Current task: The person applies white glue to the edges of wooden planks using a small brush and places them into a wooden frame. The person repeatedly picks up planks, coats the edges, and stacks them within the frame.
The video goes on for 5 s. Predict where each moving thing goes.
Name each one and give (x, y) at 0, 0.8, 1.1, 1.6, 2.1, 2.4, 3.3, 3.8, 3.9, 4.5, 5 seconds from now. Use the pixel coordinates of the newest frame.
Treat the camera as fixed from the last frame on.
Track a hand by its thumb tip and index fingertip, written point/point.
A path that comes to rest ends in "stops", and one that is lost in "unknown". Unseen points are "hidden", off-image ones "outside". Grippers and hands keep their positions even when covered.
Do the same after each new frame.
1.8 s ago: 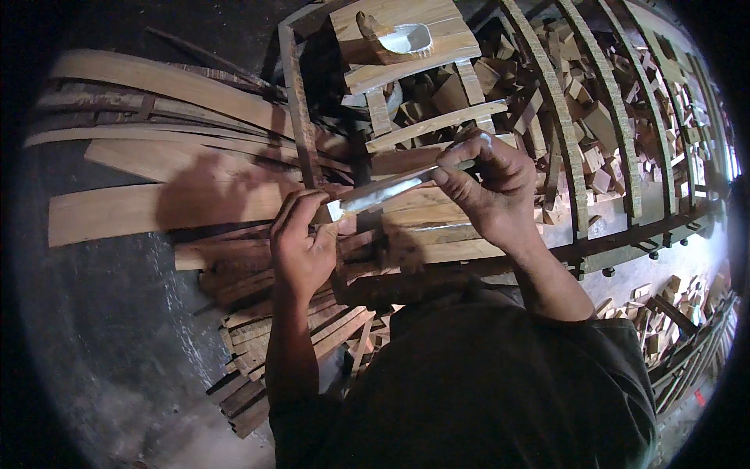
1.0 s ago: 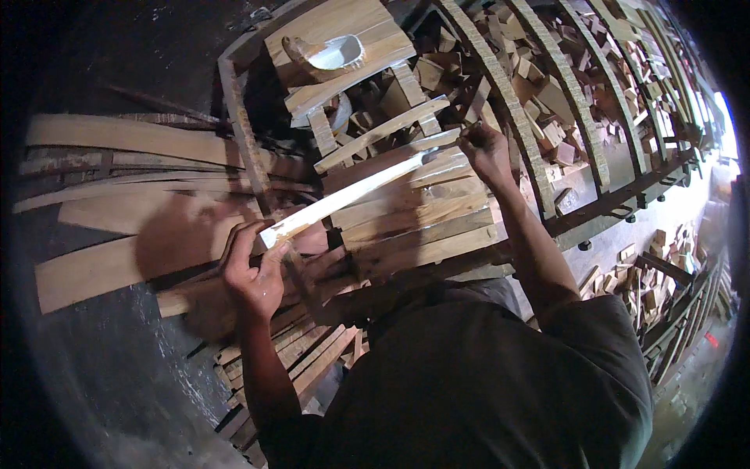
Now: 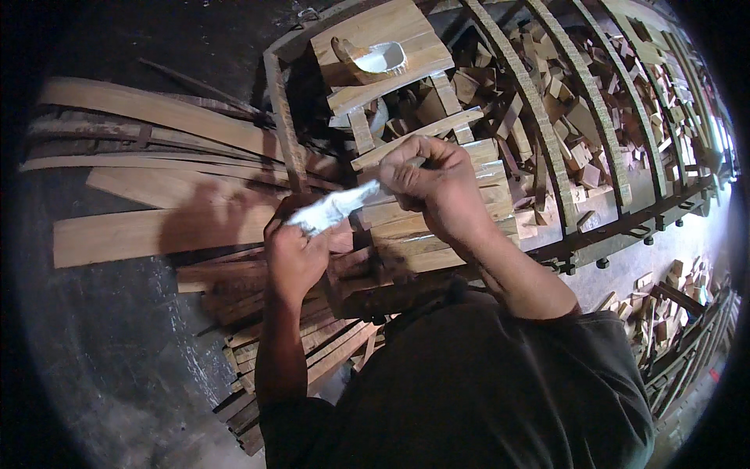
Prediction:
small glue brush: (366, 191) (482, 199) (475, 203) (429, 192) (423, 179) (434, 173) (437, 81) (394, 54) stops
wide wooden plank: (346, 206) (386, 190) (384, 187) (380, 187) (375, 183) (378, 186) (341, 193) (329, 198) (332, 198) (362, 109) (402, 116)
left hand: (326, 222)/(319, 200) (348, 165)/(339, 157) (335, 162)/(334, 162) (327, 158)/(326, 159) (298, 163)/(299, 170) (295, 169)/(297, 177) (279, 202)/(286, 192) (299, 241)/(279, 230) (298, 242)/(281, 232) (298, 147)/(297, 144) (352, 138)/(349, 143)
right hand: (399, 167)/(398, 167) (507, 206)/(507, 207) (499, 212)/(501, 210) (453, 197)/(457, 196) (438, 183)/(441, 182) (442, 182)/(446, 178) (464, 80)/(465, 82) (418, 99)/(418, 97) (415, 133)/(411, 133) (454, 93)/(450, 90) (479, 104)/(482, 102)

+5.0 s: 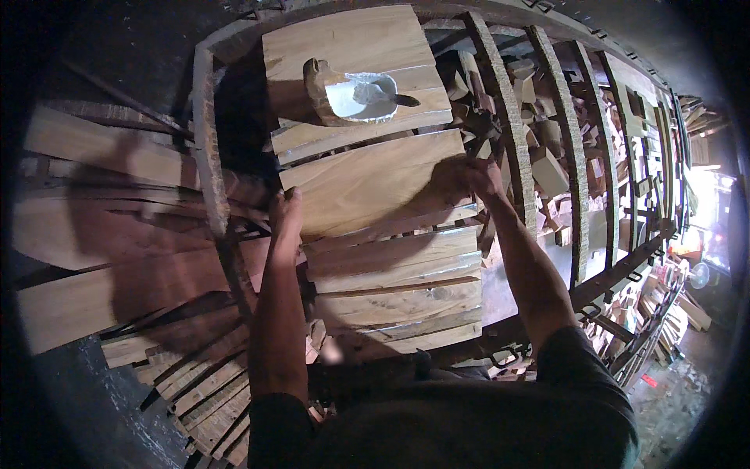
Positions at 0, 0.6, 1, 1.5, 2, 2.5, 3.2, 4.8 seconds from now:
narrow pale wooden strip: (393, 227) (393, 227) (371, 228) (388, 218) stops
pale wooden plank: (393, 251) (393, 251) (393, 251) (393, 251) (393, 251) (394, 252) (392, 237) (388, 230)
slim pale wooden plank: (396, 274) (396, 274) (396, 274) (396, 274) (396, 274) (396, 274) (396, 274) (393, 258)
left hand: (296, 191)/(290, 193) (298, 187)/(293, 183) (299, 229)/(278, 211) (301, 301)/(298, 294) (288, 216)/(285, 214) (292, 236)/(294, 238) (347, 346)/(333, 337) (343, 359)/(332, 349)
right hand: (461, 168)/(463, 162) (460, 162)/(458, 160) (475, 180)/(472, 180) (494, 281)/(489, 275) (490, 221)/(484, 215) (491, 217)/(484, 221) (476, 328)/(475, 316) (478, 314)/(481, 299)

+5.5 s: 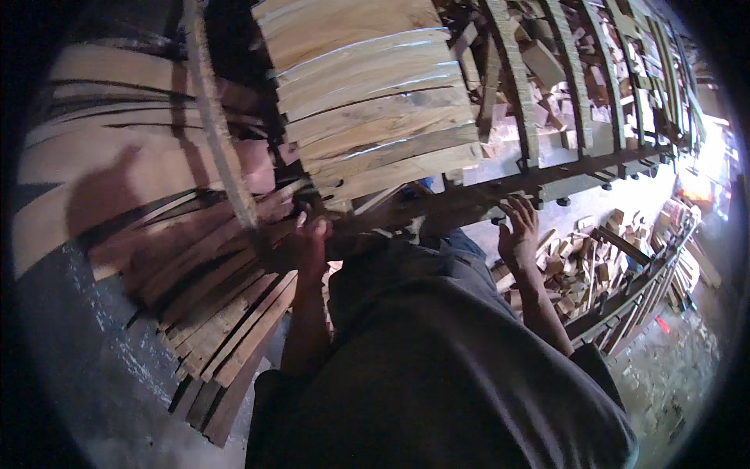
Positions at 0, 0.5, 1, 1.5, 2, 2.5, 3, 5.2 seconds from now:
thin wooden stick: (373, 100) (373, 100) (376, 100) (377, 116) (403, 132) (410, 195) (415, 192) (484, 155)
left hand: (323, 223)/(322, 214) (317, 170)/(287, 156) (290, 136)/(271, 125) (272, 148)/(257, 140) (273, 165)/(265, 153) (325, 211)/(322, 212) (319, 210)/(319, 202) (354, 215)/(340, 189)
right hand: (507, 226)/(505, 206) (510, 222)/(505, 207) (460, 112)/(452, 100) (473, 129)/(475, 119) (486, 142)/(486, 135) (484, 176)/(485, 173) (488, 169)/(487, 161) (490, 137)/(484, 132)

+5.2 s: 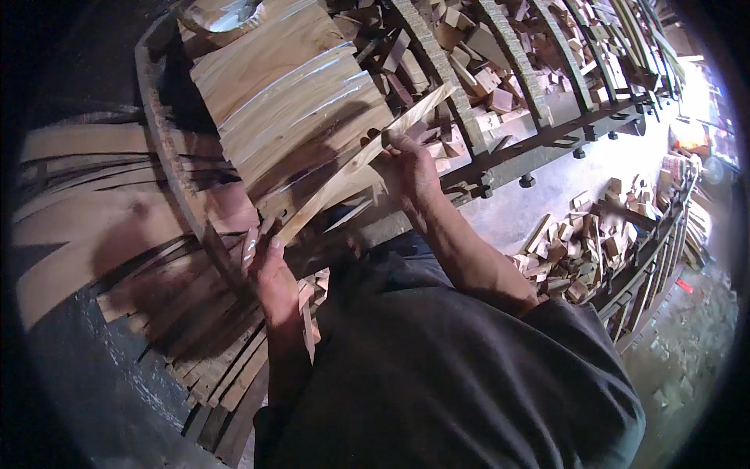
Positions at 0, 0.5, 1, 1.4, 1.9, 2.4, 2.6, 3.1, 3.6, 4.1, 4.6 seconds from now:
narrow plank with notched end: (352, 188) (352, 188) (337, 186) (343, 188) (310, 200) (289, 202) (282, 201) (289, 194) (333, 193) (343, 191) (344, 190)
thin wooden stick: (361, 159) (465, 173) (511, 214) (526, 179) (520, 140) (530, 108) (532, 99) (525, 102) (527, 106) (515, 105) (515, 105)
left hand: (273, 241)/(262, 221) (354, 258)/(346, 234) (313, 201)/(310, 193) (302, 183)/(298, 178) (283, 226)/(266, 210) (254, 238)/(239, 224) (242, 249)/(239, 234) (247, 241)/(244, 228) (315, 216)/(310, 209) (308, 202)/(308, 191) (312, 202)/(312, 196)
right hand: (395, 136)/(389, 133) (454, 203)/(446, 191) (508, 234)/(502, 231) (524, 202)/(518, 198) (522, 161)/(513, 156) (515, 123)/(514, 124) (514, 106)/(512, 105) (498, 111)/(493, 116) (466, 128)/(463, 122) (409, 161)/(408, 156) (409, 159)/(410, 159)

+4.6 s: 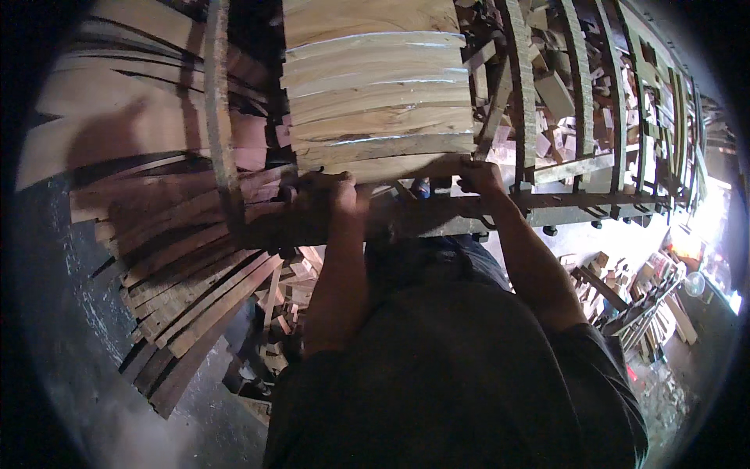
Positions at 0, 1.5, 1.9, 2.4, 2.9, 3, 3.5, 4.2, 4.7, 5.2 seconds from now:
small glue brush: outside outside outside outside outside outside outside outside (360, 76) (342, 109)
narrow plank with notched end: (384, 169) (389, 169) (387, 169) (384, 178) (290, 116) (298, 126) (311, 118) (301, 122) (299, 134) (305, 136)
left hand: (349, 167)/(349, 161) (302, 186)/(295, 168) (305, 186)/(298, 169) (304, 190)/(302, 179) (222, 178)/(214, 168) (230, 197)/(219, 183) (254, 199)/(244, 173) (257, 186)/(244, 160) (261, 182)/(243, 161) (266, 190)/(248, 167)
right hand: (462, 168)/(461, 168) (483, 162)/(478, 155) (475, 159)/(469, 157) (472, 174)/(476, 170) (439, 3)/outside outside outside outside (421, 57)/(424, 62) (388, 84)/(391, 86)

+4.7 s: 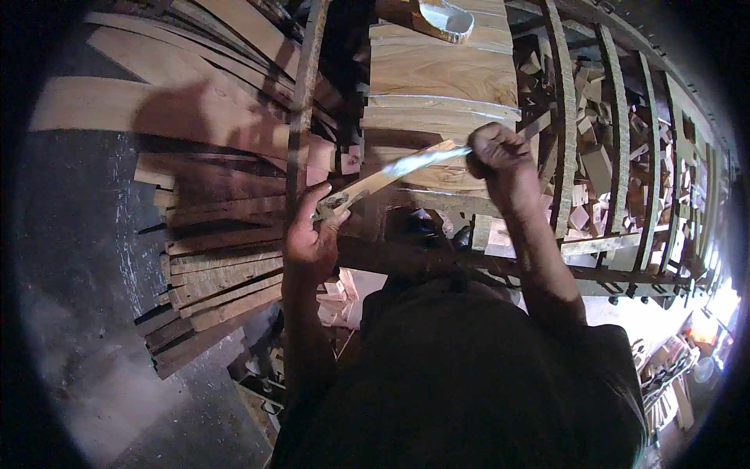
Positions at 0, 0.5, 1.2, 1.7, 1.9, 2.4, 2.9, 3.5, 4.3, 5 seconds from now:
small glue brush: (434, 156) (415, 173) (456, 147) (466, 137) (446, 144) (314, 212) (462, 143) (464, 17) hidden hidden
narrow plank with notched end: (377, 181) (381, 183) (372, 178) (370, 178) (361, 184) (371, 173) (371, 169) (372, 168) (432, 228) (433, 221)
left hand: (341, 210)/(328, 189) (342, 216)/(331, 195) (318, 216)/(308, 199) (312, 219)/(303, 207) (315, 217)/(306, 207) (318, 216)/(312, 204) (316, 207)/(308, 191) (304, 210)/(294, 201) (368, 220)/(363, 217) (370, 216)/(358, 203)
right hand: (479, 142)/(480, 146) (451, 156)/(453, 159) (473, 143)/(474, 144) (487, 135)/(489, 133) (473, 144)/(476, 143) (349, 209)/(354, 202) (486, 143)/(488, 144) (492, 34)/(486, 16) (499, 253)/(499, 253) (500, 245)/(503, 240)

